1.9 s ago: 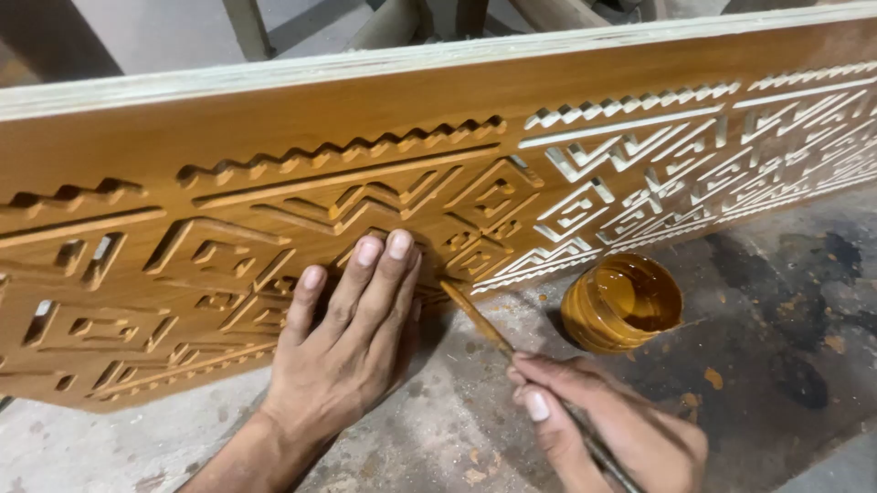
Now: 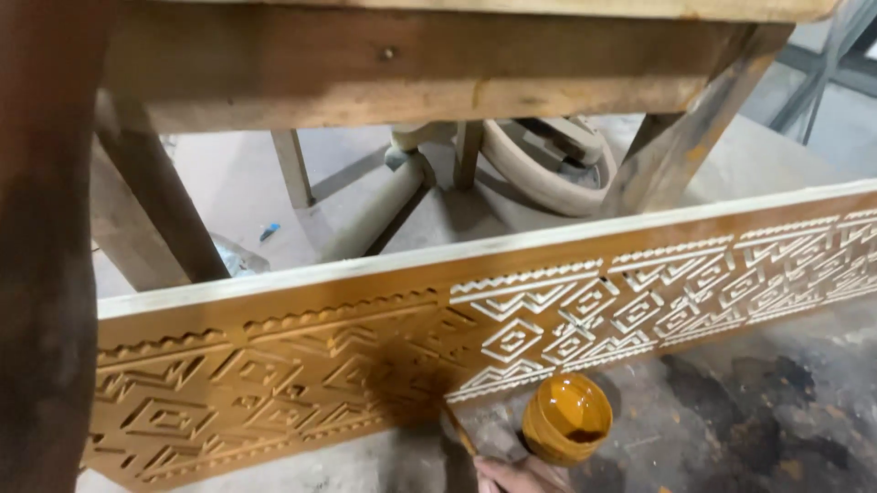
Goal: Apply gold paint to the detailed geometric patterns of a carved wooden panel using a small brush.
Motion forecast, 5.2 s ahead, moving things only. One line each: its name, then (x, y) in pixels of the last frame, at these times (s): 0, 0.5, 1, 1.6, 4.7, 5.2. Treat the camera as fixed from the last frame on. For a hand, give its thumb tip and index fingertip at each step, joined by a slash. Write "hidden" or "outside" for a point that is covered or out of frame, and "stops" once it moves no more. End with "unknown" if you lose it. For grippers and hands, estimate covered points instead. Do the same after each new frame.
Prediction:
small thin paintbrush: (480, 461) outside outside outside hidden hidden
white wiping cloth: hidden hidden (231, 373) (291, 382) (326, 257) hidden
right hand: (491, 471)/(489, 466) outside/(543, 492) outside outside unknown

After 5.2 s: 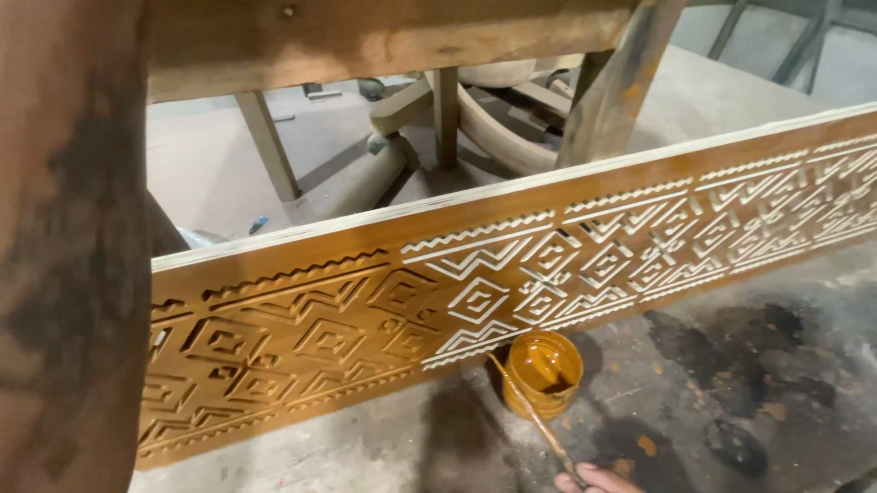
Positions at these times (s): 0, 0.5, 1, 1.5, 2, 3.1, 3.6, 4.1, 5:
small thin paintbrush: hidden (645, 420) (708, 344) (741, 344) (755, 352) (749, 349) (730, 384) (748, 348) (744, 301)
small cup of gold paint: (541, 375) (541, 375) (548, 361) (596, 348) (596, 329) stops

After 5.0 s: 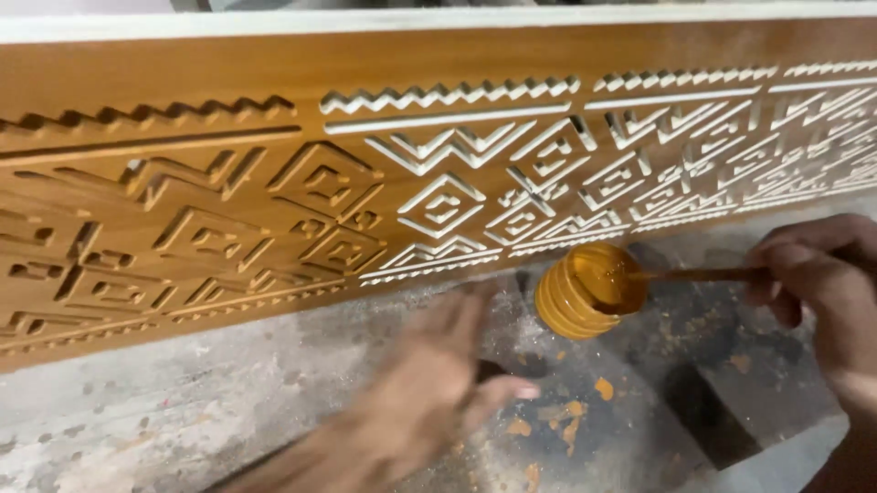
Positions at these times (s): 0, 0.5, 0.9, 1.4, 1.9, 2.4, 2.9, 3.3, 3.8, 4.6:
small thin paintbrush: (767, 274) (706, 292) (626, 353) (542, 317) (465, 316) (455, 316) (563, 328) (531, 370) (454, 369) (420, 387)
small cup of gold paint: (589, 290) (581, 299) (458, 360) (316, 382) (212, 386) (218, 377) (258, 380) stops
left hand: (520, 401)/(479, 288) (585, 352)/(539, 266) (479, 424)/(437, 311) (365, 435)/(310, 327) (275, 437)/(211, 324) (274, 429)/(207, 318) (206, 440)/(128, 328) (334, 123)/outside (326, 144)/(353, 42) (331, 133)/(343, 27)
right hand: (792, 250)/(767, 266) (693, 282)/(674, 282) (561, 347)/(547, 329) (510, 324)/(491, 311) (425, 328)/(420, 323) (439, 300)/(436, 306) (586, 322)/(575, 313) (529, 376)/(529, 352) (449, 375)/(449, 351) (412, 383)/(398, 347)

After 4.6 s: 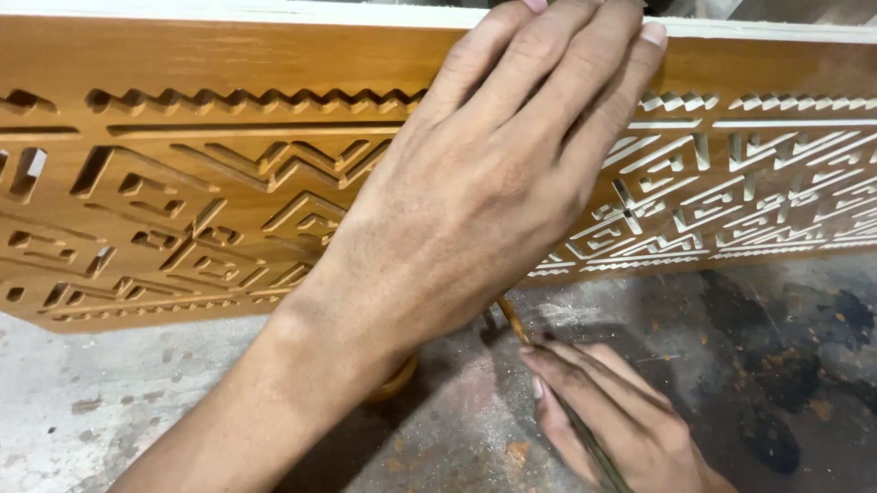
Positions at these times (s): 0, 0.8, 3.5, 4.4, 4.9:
small thin paintbrush: (559, 394) (561, 384) (572, 400) (611, 332) (640, 375)
left hand: (573, 132)/(637, 29) (567, 129)/(647, 28) (553, 103)/(592, 1) (547, 110)/outside (531, 121)/(631, 24)
right hand: (545, 390)/(539, 352) (565, 392)/(551, 359) (694, 385)/(684, 358) (600, 306)/(594, 310) (639, 388)/(635, 366)

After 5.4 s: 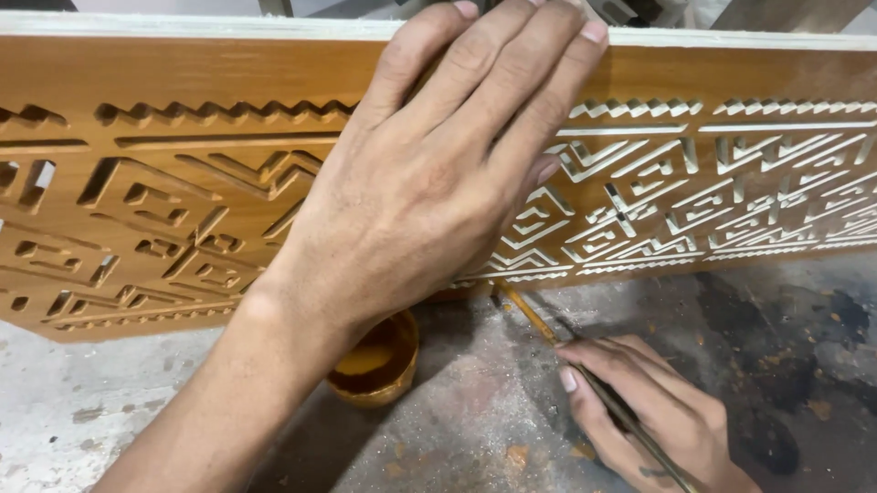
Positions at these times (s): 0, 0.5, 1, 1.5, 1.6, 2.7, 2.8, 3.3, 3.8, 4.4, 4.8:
small thin paintbrush: (589, 379) (561, 396) (561, 394) (564, 398) (568, 394) (580, 404) (575, 406) (563, 401) (639, 402) (505, 395) (596, 318)
left hand: (549, 145)/(579, 19) (486, 131)/(567, 43) (480, 143)/(559, 70) (454, 185)/(586, 81) (443, 186)/(594, 83) (476, 197)/(603, 118) (472, 200)/(591, 122) (488, 206)/(571, 123) (449, 194)/(561, 125) (478, 175)/(570, 93) (493, 173)/(547, 60)
right hand: (564, 375)/(569, 344) (542, 389)/(544, 356) (535, 391)/(544, 342) (547, 400)/(553, 363) (551, 397)/(559, 359) (566, 403)/(571, 368) (558, 403)/(564, 367) (556, 396)/(559, 366) (634, 421)/(631, 391) (473, 392)/(470, 376) (565, 311)/(547, 306)

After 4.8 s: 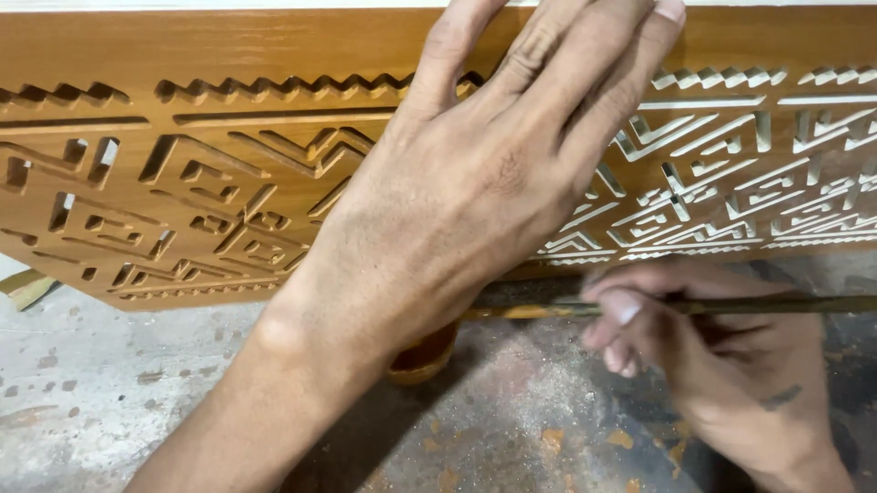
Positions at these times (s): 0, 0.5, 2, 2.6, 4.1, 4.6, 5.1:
small thin paintbrush: (658, 307) (743, 360) (619, 392) (626, 387) (623, 393) (709, 386) (543, 391)
left hand: (557, 143)/(634, 7) (526, 149)/(625, 28) (508, 165)/(620, 53) (534, 156)/(619, 70) (524, 158)/(612, 64) (512, 113)/(606, 31) (535, 108)/(640, 10)
right hand: (622, 297)/(601, 291) (781, 379)/(755, 353) (599, 385)/(606, 348) (616, 391)/(620, 347) (619, 399)/(625, 355) (750, 413)/(724, 378) (480, 390)/(477, 359)

